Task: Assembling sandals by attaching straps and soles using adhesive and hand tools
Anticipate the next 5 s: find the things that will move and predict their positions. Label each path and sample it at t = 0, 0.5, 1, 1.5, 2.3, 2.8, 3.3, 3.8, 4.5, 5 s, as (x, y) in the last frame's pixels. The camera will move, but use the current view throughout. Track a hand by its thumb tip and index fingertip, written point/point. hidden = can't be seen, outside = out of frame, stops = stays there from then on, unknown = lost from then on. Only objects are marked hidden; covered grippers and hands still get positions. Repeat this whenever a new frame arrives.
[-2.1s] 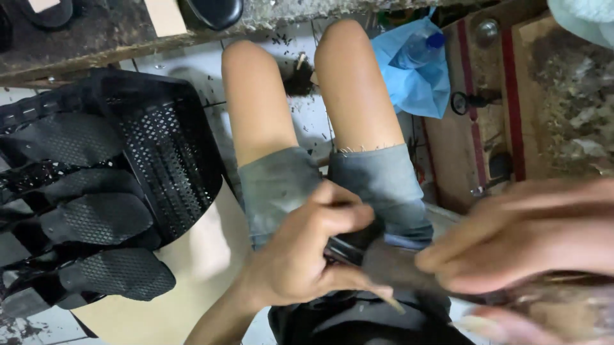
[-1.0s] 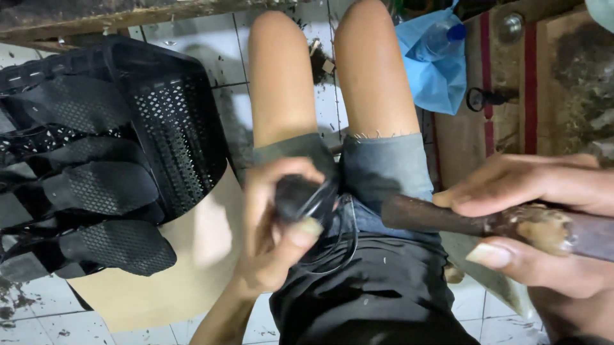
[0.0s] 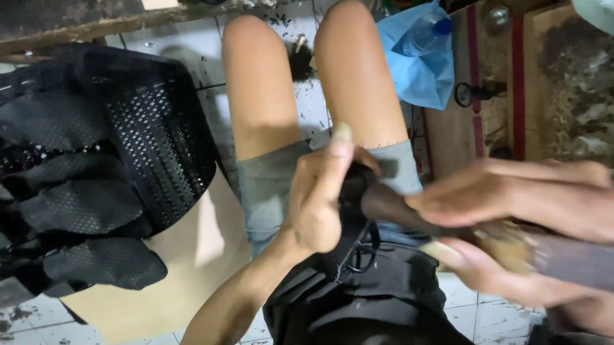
black strappy heeled sandal: (353, 218) (337, 176) (329, 161) (336, 166) (336, 164) (305, 236) (297, 167) (345, 176) (339, 174) (339, 171)
cobbler's hammer with dark handle: (504, 246) (408, 136) (398, 127) (434, 158) (407, 176) (428, 186) (409, 206) (445, 189) (427, 191) (422, 152)
left hand: (341, 138)/(382, 182) (302, 84)/(340, 113) (297, 70)/(326, 101) (337, 171)/(327, 103) (342, 157)/(329, 102) (352, 208)/(363, 177) (323, 195)/(292, 148) (350, 204)/(340, 157) (339, 196)/(338, 156) (342, 180)/(341, 163)
right hand: (431, 248)/(436, 222) (364, 127)/(369, 127) (357, 124)/(362, 123) (400, 160)/(401, 145) (378, 165)/(375, 162) (381, 185)/(360, 163) (363, 204)/(388, 172) (403, 200)/(405, 183) (385, 193)/(390, 182) (382, 161)/(383, 152)

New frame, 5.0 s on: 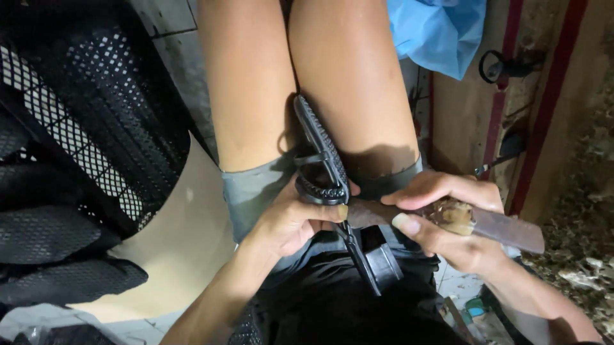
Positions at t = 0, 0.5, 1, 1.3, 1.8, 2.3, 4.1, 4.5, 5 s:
black strappy heeled sandal: (340, 196) (340, 184) (341, 220) (343, 218) (346, 211) (344, 208) (326, 245) (400, 343) (386, 278)
cobbler's hammer with dark handle: (453, 217) (464, 164) (473, 290) (480, 276) (481, 256) (454, 251) hidden hidden hidden
left hand: (344, 215)/(341, 182) (349, 208)/(341, 170) (349, 224)/(350, 203) (345, 240)/(323, 146) (349, 230)/(324, 136) (349, 229)/(322, 135) (348, 290)/(282, 152) (370, 339)/(377, 294) (300, 243)/(310, 228)
right hand: (398, 217)/(401, 204) (406, 203)/(403, 190) (408, 267)/(403, 247) (420, 254)/(412, 238) (419, 244)/(416, 224) (387, 244)/(393, 232) (318, 39)/outside (404, 336)/(424, 278) outside/(419, 261)

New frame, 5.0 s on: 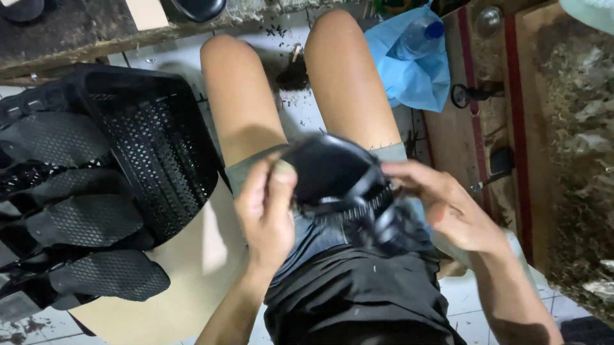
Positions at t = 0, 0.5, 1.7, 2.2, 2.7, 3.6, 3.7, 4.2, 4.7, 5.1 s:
black strappy heeled sandal: (350, 192) (366, 162) (344, 191) (352, 197) (359, 203) (325, 150) (334, 139) (350, 44) (440, 185) (357, 236)
black strappy heeled sandal: (199, 8) (199, 8) (199, 8) (199, 8) (199, 8) (199, 8) (199, 8) outside outside (286, 82)
left hand: (288, 172)/(296, 167) (350, 167)/(337, 159) (338, 203)/(328, 188) (354, 227)/(346, 201) (362, 215)/(353, 204) (294, 154)/(302, 114) (272, 114)/(284, 100) outside (180, 47)/outside (301, 167)/(269, 118)
right hand: (420, 213)/(377, 184) (383, 173)/(404, 179) (358, 220)/(366, 186) (359, 212)/(374, 218) (366, 199)/(362, 201) (357, 206)/(342, 172) (358, 181)/(348, 149) (351, 135)/(358, 65) (409, 199)/(558, 137) (332, 219)/(392, 173)

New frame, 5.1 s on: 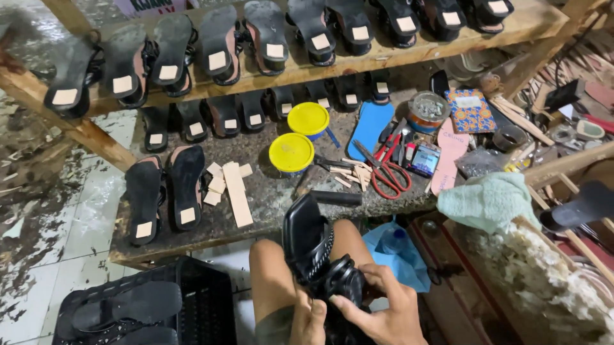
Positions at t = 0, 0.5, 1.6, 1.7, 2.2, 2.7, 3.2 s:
black strappy heeled sandal: (343, 297) (335, 336) (123, 325) (113, 325) (101, 326) (96, 315) (130, 271)
black strappy heeled sandal: (309, 254) (299, 287) (51, 335) (41, 335) (52, 334) (50, 327) hidden
left hand: (318, 301)/(298, 276) (342, 344)/(315, 296) outside outside outside/(153, 343) outside/(161, 342) outside/(279, 336)
right hand: (334, 300)/(358, 274) (323, 316)/(355, 288) (103, 334)/(106, 310) (91, 335)/(94, 314) (87, 332)/(84, 315) (83, 331)/(87, 305) (257, 291)/(253, 270)

